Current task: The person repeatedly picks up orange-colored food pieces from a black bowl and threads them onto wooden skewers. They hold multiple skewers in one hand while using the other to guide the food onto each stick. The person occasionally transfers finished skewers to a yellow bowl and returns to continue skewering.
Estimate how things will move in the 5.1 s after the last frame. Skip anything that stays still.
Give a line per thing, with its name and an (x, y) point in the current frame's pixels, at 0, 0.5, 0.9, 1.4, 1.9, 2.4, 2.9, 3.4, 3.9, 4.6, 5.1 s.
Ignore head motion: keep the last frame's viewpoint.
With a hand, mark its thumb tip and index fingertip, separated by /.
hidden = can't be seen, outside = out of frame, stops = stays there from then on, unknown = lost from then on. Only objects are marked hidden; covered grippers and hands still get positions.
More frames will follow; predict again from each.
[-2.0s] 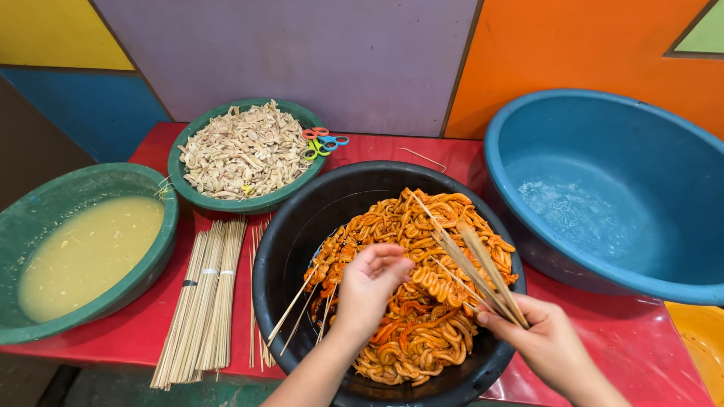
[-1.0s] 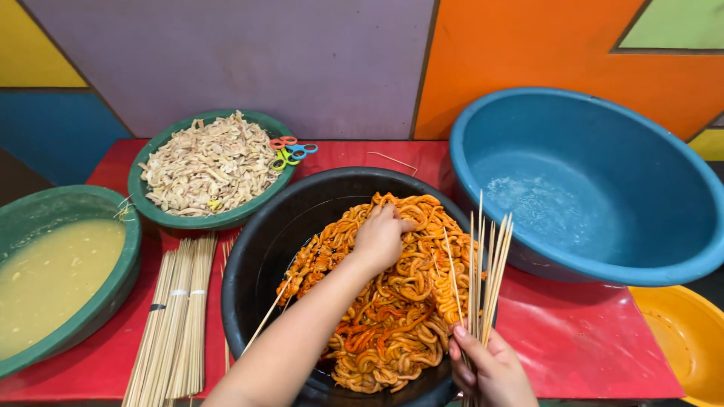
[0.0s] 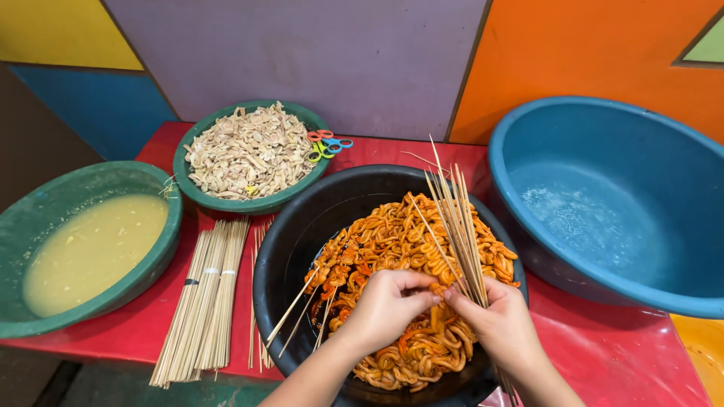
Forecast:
bundle of wooden skewers: (469, 266) (496, 286) (473, 296) (481, 300) (471, 288) (497, 284) (486, 281) (483, 283) (505, 284) (493, 282) (507, 284)
wooden skewer with orange food: (446, 260) (467, 274) (442, 298) (448, 299) (447, 294) (462, 292) (454, 291) (451, 286) (464, 288) (456, 283) (462, 286)
orange food strand: (438, 289) (424, 282) (431, 300) (435, 299) (437, 302) (444, 296) (436, 289) (444, 292) (445, 289) stops
left hand: (436, 298)/(439, 289) (376, 244)/(385, 244) (398, 255)/(407, 255) (401, 267)/(413, 257) (416, 278)/(420, 258) (402, 282)/(410, 275) (412, 275)/(409, 270) (416, 288)/(421, 271) (408, 276)/(414, 266) (410, 273)/(413, 264) (406, 286)/(408, 276)
right hand: (449, 294)/(447, 293) (476, 318)/(477, 323) (467, 343)/(460, 338) (474, 345)/(474, 336) (468, 335)/(467, 325) (496, 333)/(490, 321) (490, 332)/(486, 317) (484, 331)/(483, 323) (498, 331)/(495, 322) (488, 329)/(487, 322) (497, 328)/(493, 319)

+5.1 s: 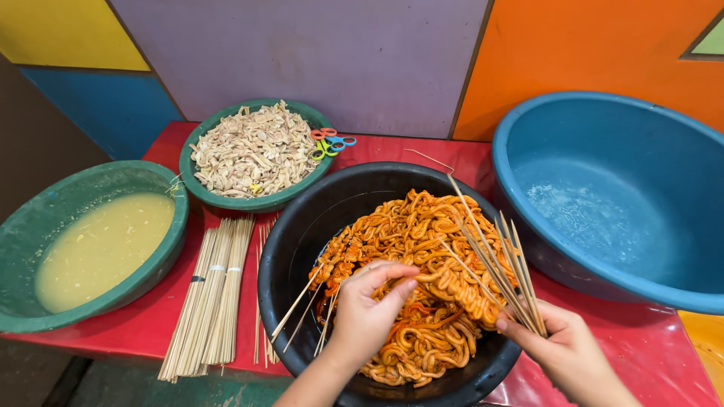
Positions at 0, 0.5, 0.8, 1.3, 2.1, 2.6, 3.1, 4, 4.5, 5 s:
bundle of wooden skewers: (515, 283) (518, 286) (498, 294) (495, 298) (458, 272) (471, 273) (479, 274) (474, 273) (460, 267) (466, 288)
wooden skewer with orange food: (469, 285) (467, 311) (458, 307) (460, 299) (410, 274) (414, 269) (435, 273) (426, 283) (410, 288) (318, 282)
orange food strand: (452, 285) (453, 303) (449, 297) (448, 290) hidden hidden hidden hidden hidden hidden
left hand: (412, 285)/(414, 275) (427, 289)/(439, 283) (424, 292)/(427, 286) (414, 286)/(427, 283) (426, 282)/(424, 292) (439, 293)/(437, 297) (433, 272)/(428, 276) (394, 250)/(394, 257) (402, 266)/(401, 277) (352, 250)/(339, 252)
right hand: (505, 327)/(500, 319) (509, 332)/(507, 334) (489, 334)/(488, 352) (480, 327)/(483, 349) (448, 322)/(449, 319) (458, 324)/(458, 322) (467, 324)/(467, 318) (466, 325)/(468, 318) (449, 315)/(446, 317) (457, 314)/(446, 321)

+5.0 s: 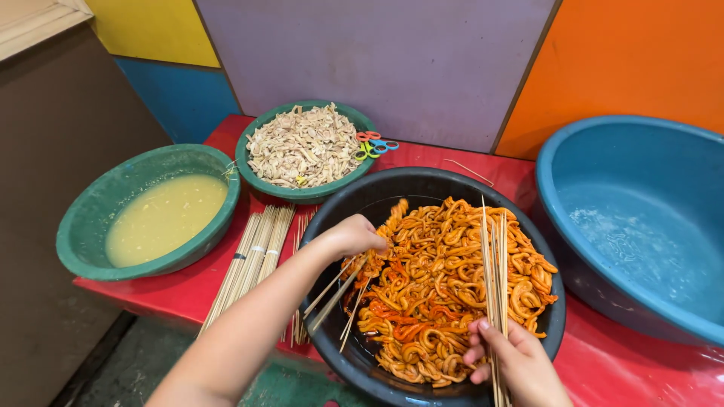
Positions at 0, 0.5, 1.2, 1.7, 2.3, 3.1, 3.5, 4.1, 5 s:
bundle of wooden skewers: (497, 300) (508, 299) (505, 308) (518, 305) (532, 298) (528, 297) (525, 292) (535, 303) (511, 282)
wooden skewer with orange food: hidden hidden (470, 309) (479, 305) (490, 306) (486, 304) (483, 300) (494, 311) (482, 290)
orange food strand: hidden (379, 233) (450, 273) (459, 272) (466, 283) (467, 290) (467, 291) (478, 299) (490, 300)
left hand: (385, 250)/(373, 251) (378, 235)/(380, 223) (446, 273)/(451, 268) (451, 269)/(455, 264) (447, 283)/(451, 273) (445, 274)/(452, 264) (451, 293)/(456, 278) (460, 279)/(456, 274) (484, 287)/(491, 296)
right hand: (485, 324)/(473, 330) (502, 329)/(486, 323) (500, 350)/(496, 342) (512, 350)/(508, 337) (527, 347)/(522, 333) (527, 343)/(521, 330) (518, 340)/(511, 325) (535, 349)/(527, 336) (506, 325)/(506, 324)

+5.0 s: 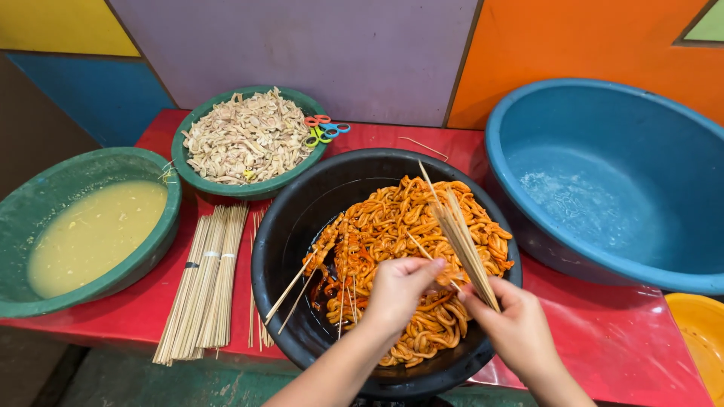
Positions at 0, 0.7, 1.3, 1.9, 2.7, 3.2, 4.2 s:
bundle of wooden skewers: (466, 254) (521, 303) (466, 268) (486, 269) (476, 279) (486, 289) (480, 272)
wooden skewer with orange food: (439, 266) (483, 278) (439, 261) (458, 255) (444, 286) (445, 289) (438, 277)
orange food strand: (447, 275) (486, 302) hidden hidden hidden hidden hidden
red-orange food strand: hidden hidden (438, 285) (448, 294) (449, 302) (439, 289) (438, 284)
left hand: (440, 263)/(448, 271) (424, 320)/(416, 314) (424, 260)/(431, 265) (430, 304)/(429, 302) (414, 277)/(417, 265) (411, 263)/(407, 256) (410, 274)/(413, 256)
right hand: (464, 297)/(464, 295) (499, 320)/(491, 317) (443, 310)/(440, 300) (461, 291)/(464, 297) (473, 326)/(465, 318) (479, 332)/(475, 319) (468, 314)/(464, 304)

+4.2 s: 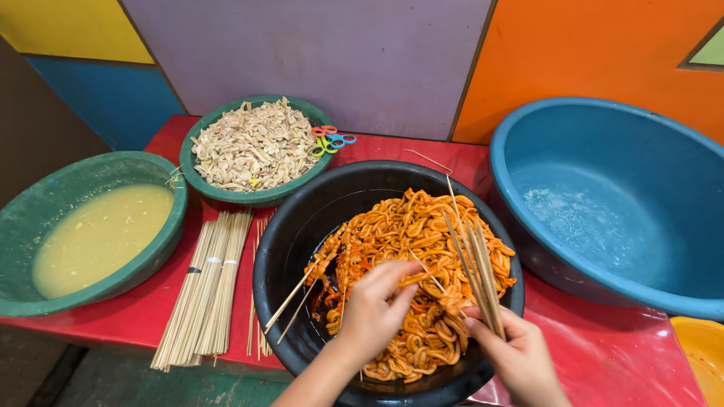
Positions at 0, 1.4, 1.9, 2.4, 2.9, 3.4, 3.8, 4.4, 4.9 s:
bundle of wooden skewers: (483, 285) (495, 291) (505, 302) (497, 295) (506, 295) (512, 301) (504, 295) (490, 294) (515, 294)
wooden skewer with orange food: (441, 288) (452, 296) (463, 297) (461, 299) (468, 301) (472, 304) (469, 299) stops
red-orange food strand: (441, 296) (439, 291) (434, 287) (442, 287) (454, 293) (460, 295) stops
left hand: (413, 285)/(417, 267) (418, 296)/(424, 278) (413, 274)/(422, 271) (416, 278)/(420, 261) (424, 284)/(424, 272) (434, 277)/(439, 272) (429, 267)/(433, 260) (439, 293)/(451, 276) (428, 276)/(437, 272)
right hand: (470, 327)/(466, 316) (490, 333)/(485, 324) (504, 337)/(495, 325) (498, 334)/(492, 321) (506, 338)/(500, 327) (514, 338)/(506, 329) (509, 337)/(503, 329) (494, 331)/(488, 321) (521, 337)/(511, 325)

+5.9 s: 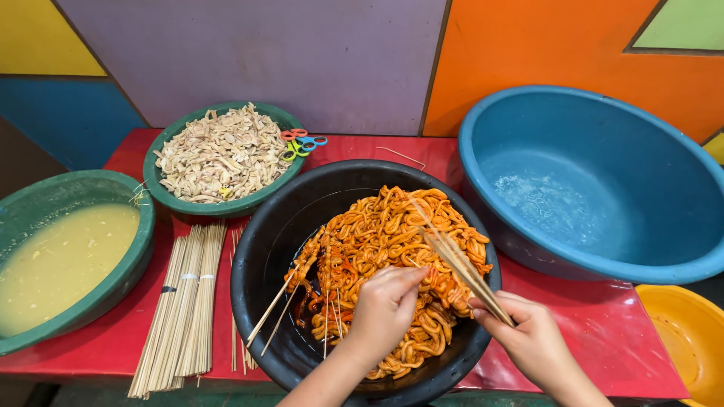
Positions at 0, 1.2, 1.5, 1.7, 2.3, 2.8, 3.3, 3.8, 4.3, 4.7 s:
bundle of wooden skewers: (473, 278) (483, 274) (492, 278) (490, 279) (459, 273) (465, 267) (454, 270) (442, 270) (431, 284) (446, 297)
wooden skewer with orange food: (448, 287) (449, 283) (447, 288) (446, 286) (418, 271) (413, 258) (399, 262) (385, 261) (377, 286) (330, 282)
left hand: (416, 283)/(424, 268) (411, 278)/(415, 261) (398, 270)/(404, 263) (404, 266)/(410, 261) (415, 266)/(408, 256) (404, 253)/(379, 231) (386, 239)/(368, 216) (357, 224)/(348, 210) (349, 232)/(344, 219) (325, 237)/(322, 232)
right hand: (482, 317)/(474, 308) (488, 314)/(479, 302) (496, 315)/(486, 305) (495, 315)/(484, 305) (447, 312)/(441, 303) (450, 309)/(447, 309) (441, 312)/(438, 309) (428, 311)/(426, 308) (417, 304)/(405, 311) (439, 322)/(416, 317)

